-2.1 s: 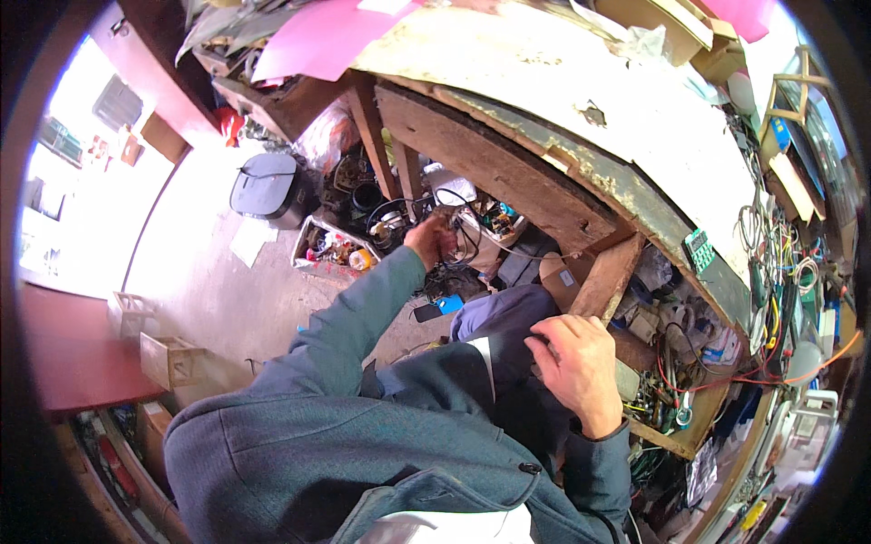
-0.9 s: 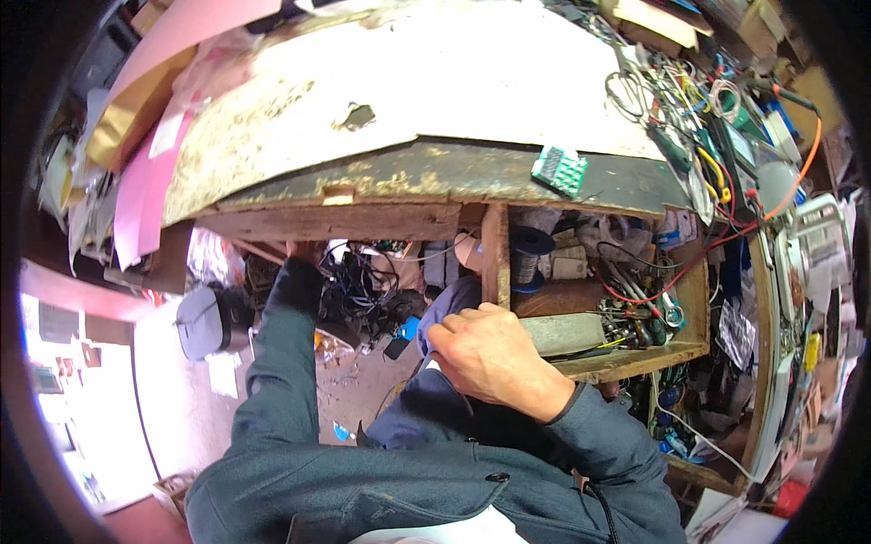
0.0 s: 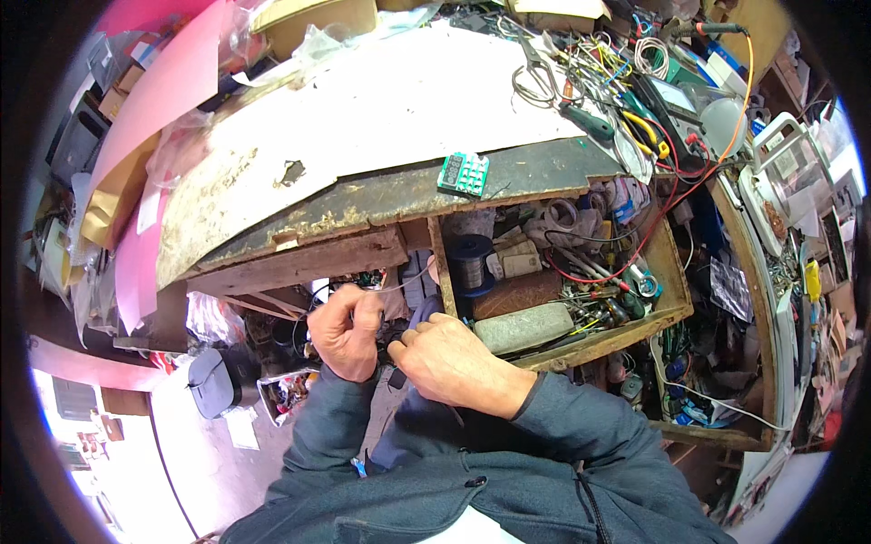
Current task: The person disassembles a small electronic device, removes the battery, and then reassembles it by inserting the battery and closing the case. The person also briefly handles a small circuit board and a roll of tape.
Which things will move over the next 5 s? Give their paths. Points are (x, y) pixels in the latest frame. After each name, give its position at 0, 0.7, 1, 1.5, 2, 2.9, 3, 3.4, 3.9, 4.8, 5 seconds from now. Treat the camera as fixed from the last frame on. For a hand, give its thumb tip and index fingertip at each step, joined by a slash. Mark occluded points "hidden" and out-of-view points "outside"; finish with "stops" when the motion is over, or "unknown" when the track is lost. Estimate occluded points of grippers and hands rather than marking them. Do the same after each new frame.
small green circuit board: hidden (417, 195) (383, 274) (424, 311) (427, 327) (448, 321) (465, 310) (517, 270) (514, 272) (514, 279) (516, 279)
thin metal pick: hidden hidden hidden (424, 278) (433, 288) (461, 288) (480, 286) (533, 247) (533, 247) hidden hidden
left hand: (373, 297)/(374, 304) (390, 219)/(405, 175) (341, 272)/(387, 270) (386, 298)/(432, 306) (396, 316)/(436, 320) (429, 316)/(458, 313) (448, 311)/(471, 298) (495, 257)/(528, 267) (493, 260)/(527, 265) (496, 266)/(525, 267) (502, 269)/(525, 269)
right hand: (416, 366)/(415, 358) (405, 361)/(410, 353) (423, 314)/(426, 307) (440, 281)/(436, 275) (449, 280)/(445, 275) (494, 269)/(475, 273) (505, 273)/(494, 276) (546, 247)/(545, 249) (547, 247)/(546, 246) unknown

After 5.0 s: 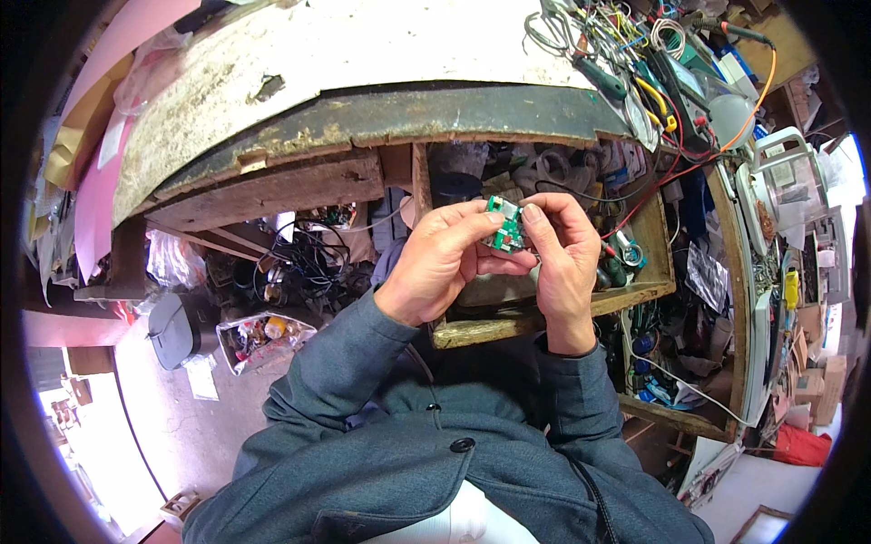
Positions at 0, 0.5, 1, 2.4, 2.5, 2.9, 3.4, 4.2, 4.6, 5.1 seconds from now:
small green circuit board: (506, 226) (505, 229) (375, 267) hidden hidden hidden hidden hidden hidden hidden
left hand: (493, 213)/(518, 216) (500, 215)/(517, 222) (362, 264)/(374, 262) (371, 366)/(370, 366) (369, 378)/(365, 380) (367, 442)/(369, 444) (367, 424)/(368, 424) (360, 399)/(358, 396) (374, 445)/(372, 442) (375, 445)/(369, 439)
right hand: (529, 208)/(526, 206) (542, 201)/(531, 203) (460, 269)/(460, 263) (363, 259)/(364, 252) (364, 261)/(366, 254) (363, 266)/(366, 258) (376, 284)/(388, 274) (390, 293)/(399, 279) (402, 299)/(405, 285) (405, 288)/(396, 273)

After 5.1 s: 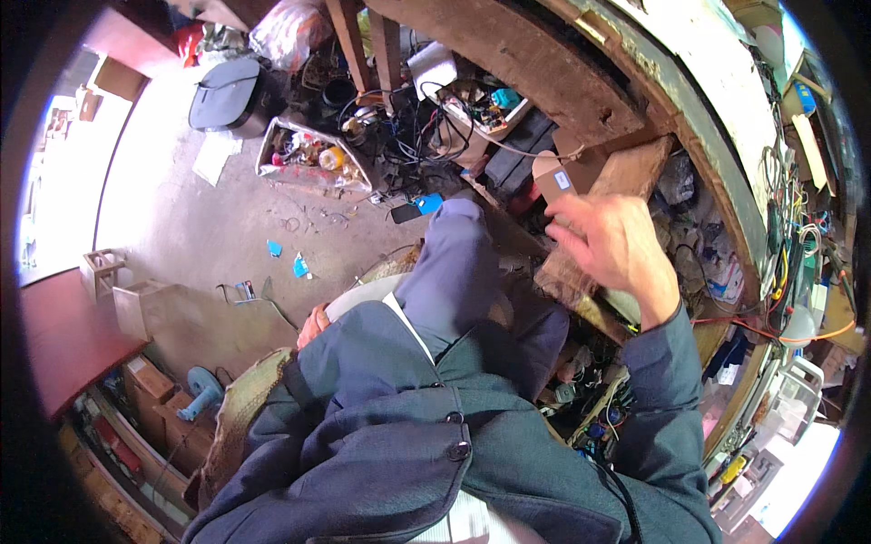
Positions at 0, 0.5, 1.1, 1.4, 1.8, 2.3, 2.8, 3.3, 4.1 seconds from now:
wooden drawer full of tools: (660, 265) (660, 265) (660, 265) (663, 292) (672, 291) (667, 290) (668, 267) stops
left hand: (342, 331)/(339, 322) (333, 246)/(335, 239) (380, 244)/(378, 227) (376, 234)/(379, 219) (548, 286)/(580, 265) (616, 286)/(617, 264) (641, 214)/(644, 196) (642, 231)/(656, 211) (644, 238)/(658, 208)
right hand: (560, 233)/(562, 215) (563, 196)/(565, 182) (641, 320)/(642, 322) (648, 312)/(642, 330) (648, 314)/(644, 327) (670, 289)/(663, 307) (688, 237)/(682, 250) (685, 226)/(681, 236) (688, 224)/(680, 233)

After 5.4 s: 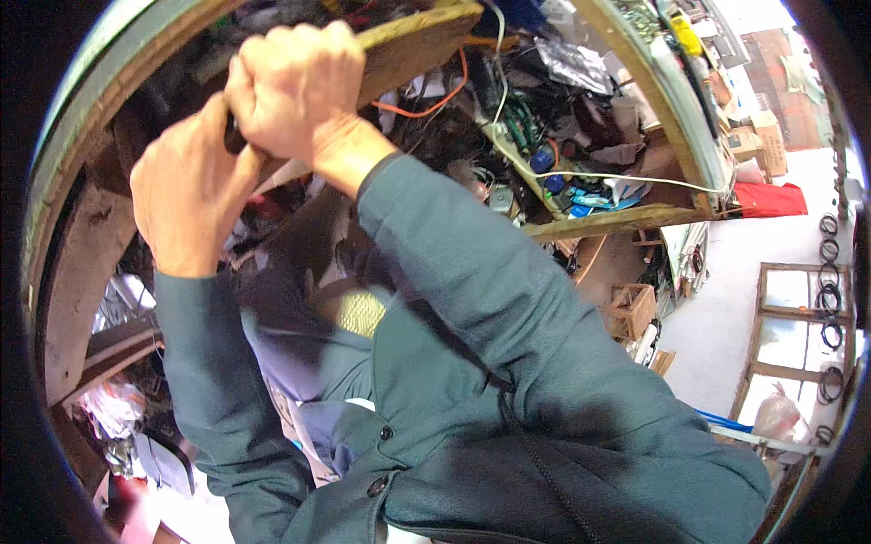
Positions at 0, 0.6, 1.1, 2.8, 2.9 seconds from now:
wooden drawer full of tools: (293, 75) (315, 52) (318, 42) (304, 49) (301, 50)
left hand: (253, 133)/(226, 120) (241, 137)/(219, 126) (236, 146)/(210, 126) (233, 251)/(195, 193) (230, 265)/(194, 215)
right hand: (231, 70)/(258, 77) (223, 80)/(246, 85) (223, 81)/(242, 88) (226, 94)/(239, 101) (225, 92)/(238, 100)

